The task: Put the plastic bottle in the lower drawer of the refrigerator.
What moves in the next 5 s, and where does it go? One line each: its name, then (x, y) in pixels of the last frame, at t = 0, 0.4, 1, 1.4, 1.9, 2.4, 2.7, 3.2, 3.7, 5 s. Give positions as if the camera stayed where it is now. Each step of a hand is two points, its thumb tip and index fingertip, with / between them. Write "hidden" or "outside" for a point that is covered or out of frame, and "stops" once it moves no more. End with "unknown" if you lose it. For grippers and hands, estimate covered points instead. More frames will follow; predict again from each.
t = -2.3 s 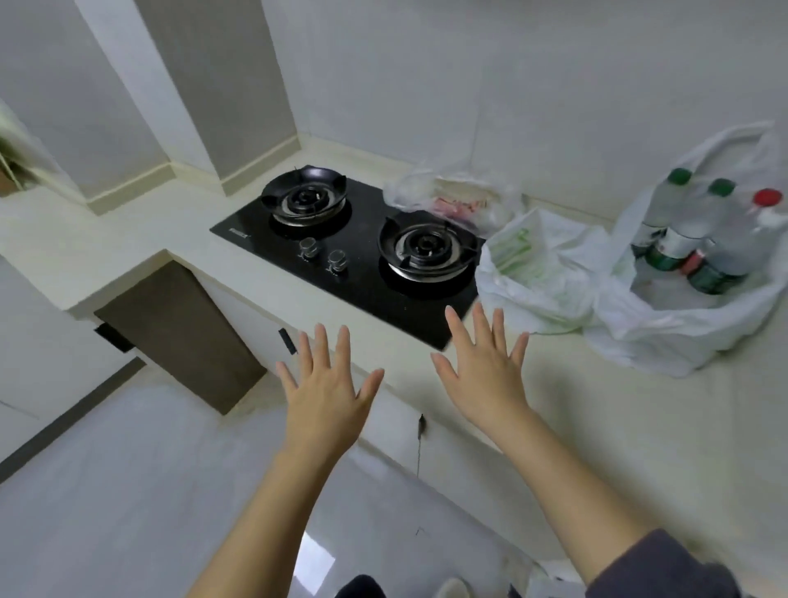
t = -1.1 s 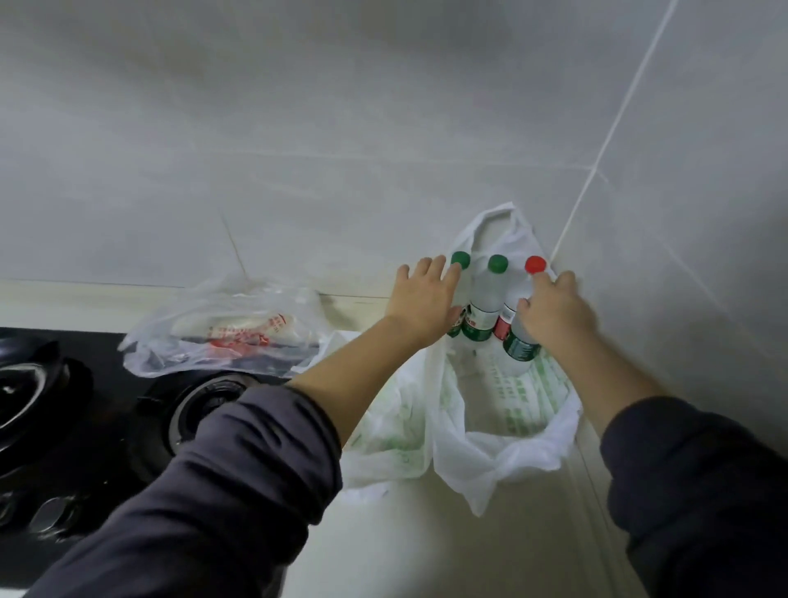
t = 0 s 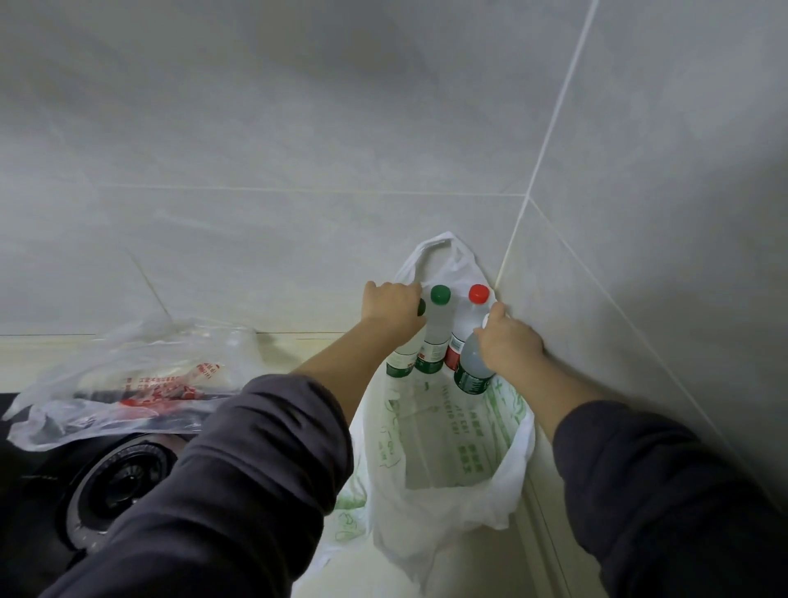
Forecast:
green-capped water bottle: (405, 346) (390, 320) outside outside outside outside outside outside hidden hidden
white-capped water bottle with dark green label: (477, 361) (473, 327) outside outside outside outside outside outside hidden hidden
left hand: (420, 307)/(409, 296) (405, 248)/(381, 241) (216, 589)/(171, 582) outside outside outside outside outside unknown
right hand: (482, 324)/(500, 309) (457, 259)/(479, 255) (243, 534)/(263, 509) outside/(301, 585) outside/(317, 577) outside/(326, 575) outside/(319, 588) (191, 551)/(234, 450) outside/(4, 546) unknown

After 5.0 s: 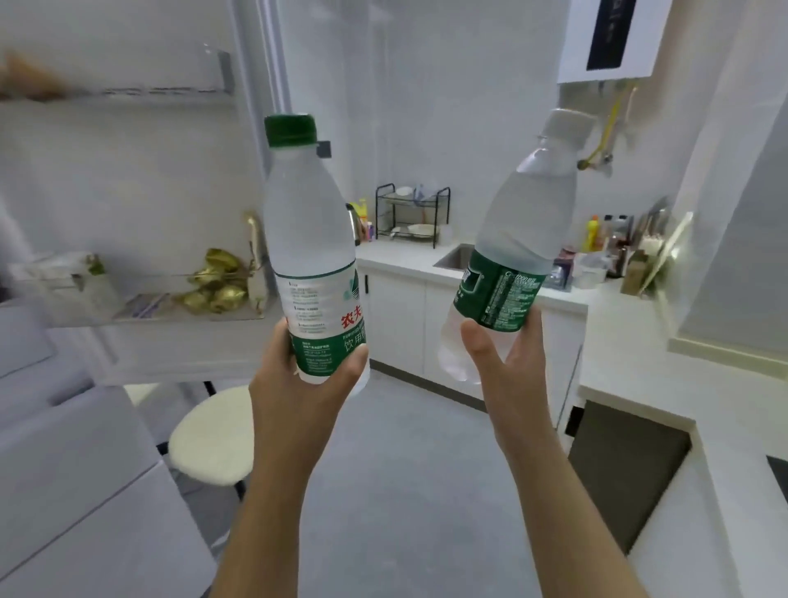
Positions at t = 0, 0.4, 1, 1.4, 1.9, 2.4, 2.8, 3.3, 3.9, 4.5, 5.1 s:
green-capped water bottle: (315, 259) (211, 268) outside outside outside outside outside outside outside outside outside
white-capped water bottle with dark green label: (511, 253) (418, 242) (244, 257) (184, 273) (195, 256) (152, 248) (1, 231) outside outside outside outside
left hand: (364, 353)/(324, 315) (299, 362)/(236, 328) (70, 457)/outside (9, 488)/outside (62, 438)/outside (61, 380)/outside outside outside outside outside outside
right hand: (464, 326)/(493, 286) (390, 324)/(394, 274) (216, 374)/(234, 296) (153, 392)/(182, 305) (181, 365)/(194, 293) (144, 337)/(161, 283) (6, 313)/(37, 265) outside outside outside outside

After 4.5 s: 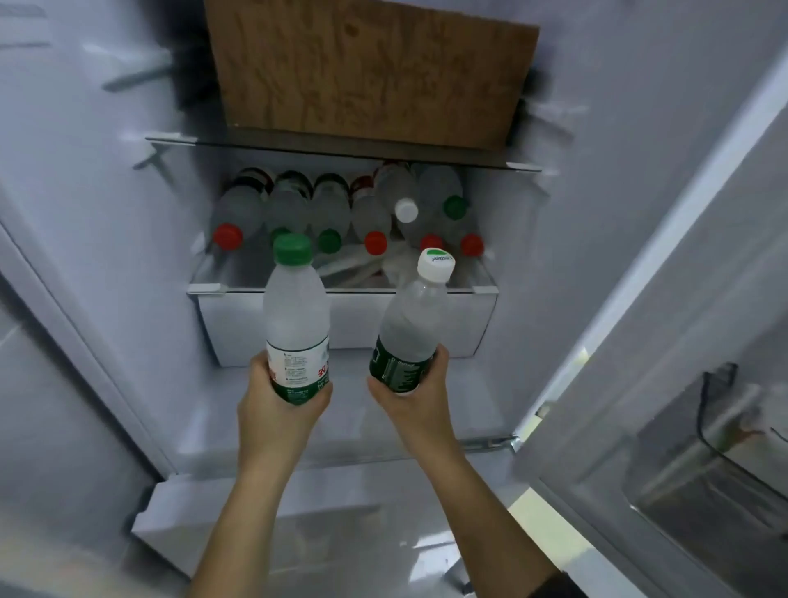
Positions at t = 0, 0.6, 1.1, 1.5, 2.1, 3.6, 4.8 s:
green-capped water bottle: (297, 323) (298, 324) (294, 324) (286, 329) (280, 335) (278, 329) (292, 319)
white-capped water bottle with dark green label: (410, 327) (375, 317) (368, 316) (380, 323) (400, 244) (347, 184) (350, 185)
left hand: (330, 384)/(287, 351) (325, 381)/(292, 352) (298, 269)/(259, 245) (296, 255)/(285, 245) (288, 258)/(281, 251) (287, 260)/(279, 254) (319, 362)/(291, 325)
right hand: (367, 383)/(410, 341) (345, 374)/(382, 338) (374, 268)/(404, 240) (376, 272)/(396, 282) (481, 209)/(469, 216) (343, 196)/(355, 168) (273, 273)/(308, 284)

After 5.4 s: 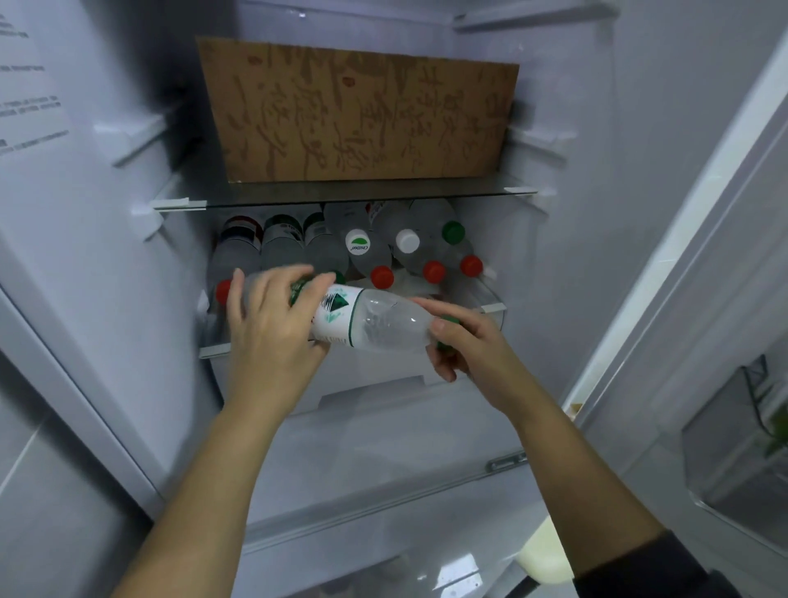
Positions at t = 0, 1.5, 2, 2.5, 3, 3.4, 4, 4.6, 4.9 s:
green-capped water bottle: (351, 316) (302, 235) (300, 228) (308, 222) (306, 228) (306, 228) hidden hidden hidden
left hand: (319, 337)/(323, 280) (307, 264)/(279, 234) (308, 250)/(280, 224) (305, 227)/(295, 221) (381, 310)/(361, 280) (448, 378)/(421, 326) outside/(633, 522) outside unknown
right hand: (429, 322)/(407, 298) (398, 286)/(399, 304) (403, 289)/(412, 301) (375, 285)/(397, 292) (428, 322)/(442, 292) (474, 400)/(490, 349) outside unknown

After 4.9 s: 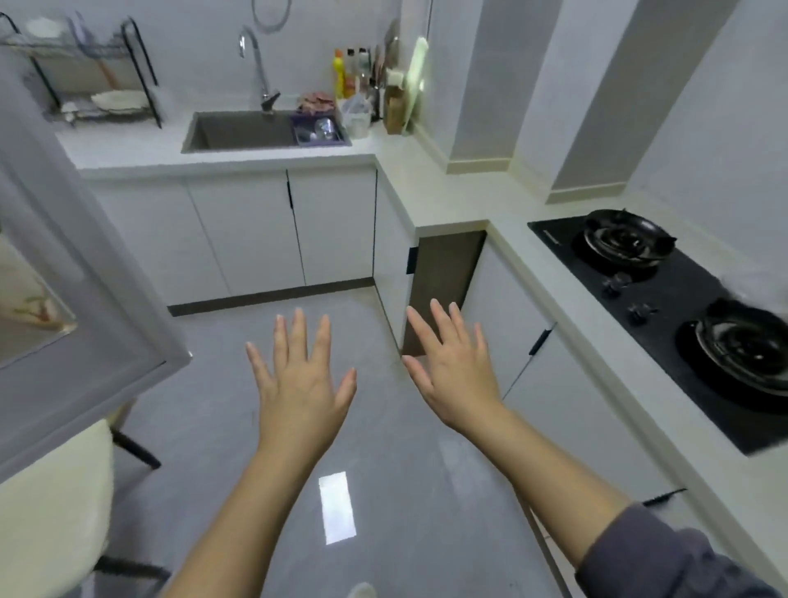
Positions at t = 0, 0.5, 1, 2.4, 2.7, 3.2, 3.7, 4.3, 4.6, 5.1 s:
left hand: (350, 367)/(321, 314) (495, 323)/(474, 271) (747, 363)/(712, 305) outside outside outside outside outside outside outside
right hand: (406, 353)/(413, 304) (540, 336)/(563, 295) (786, 383)/outside outside outside outside outside outside outside outside

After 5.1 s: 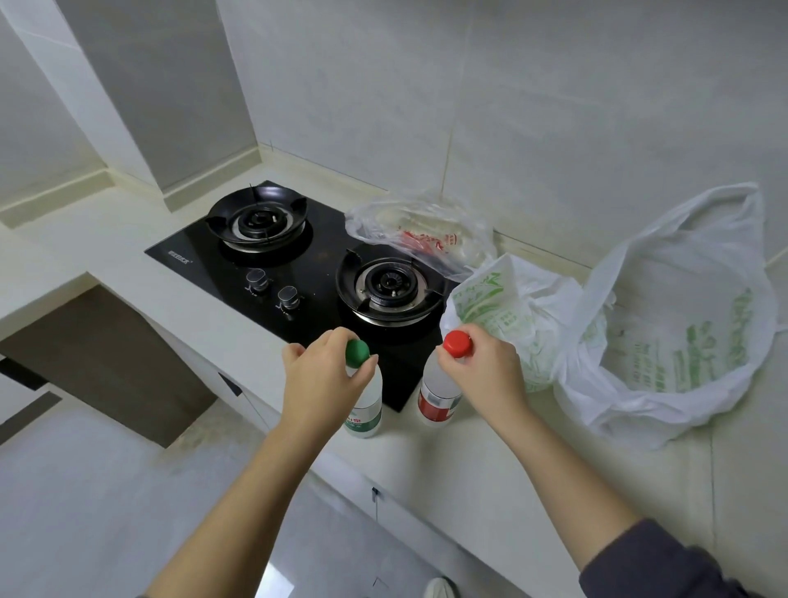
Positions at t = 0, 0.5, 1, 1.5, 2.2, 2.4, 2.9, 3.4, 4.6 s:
green-capped water bottle: (363, 395) (358, 387) (358, 390) (357, 393) (380, 203) (391, 171) (152, 148) outside hidden
red-capped water bottle: (441, 382) (442, 380) (444, 381) (448, 384) (509, 207) (533, 169) (376, 137) outside hidden
left hand: (371, 347)/(355, 348) (373, 393)/(339, 351) (389, 424)/(343, 376) (385, 424)/(355, 392) (414, 285)/(381, 233) (431, 262)/(395, 209) (259, 271)/(201, 212) outside unknown
right hand: (441, 348)/(452, 348) (438, 373)/(468, 345) (422, 417)/(447, 379) (420, 420)/(443, 396) (462, 278)/(492, 246) (478, 253)/(509, 212) (325, 257)/(363, 197) outside unknown

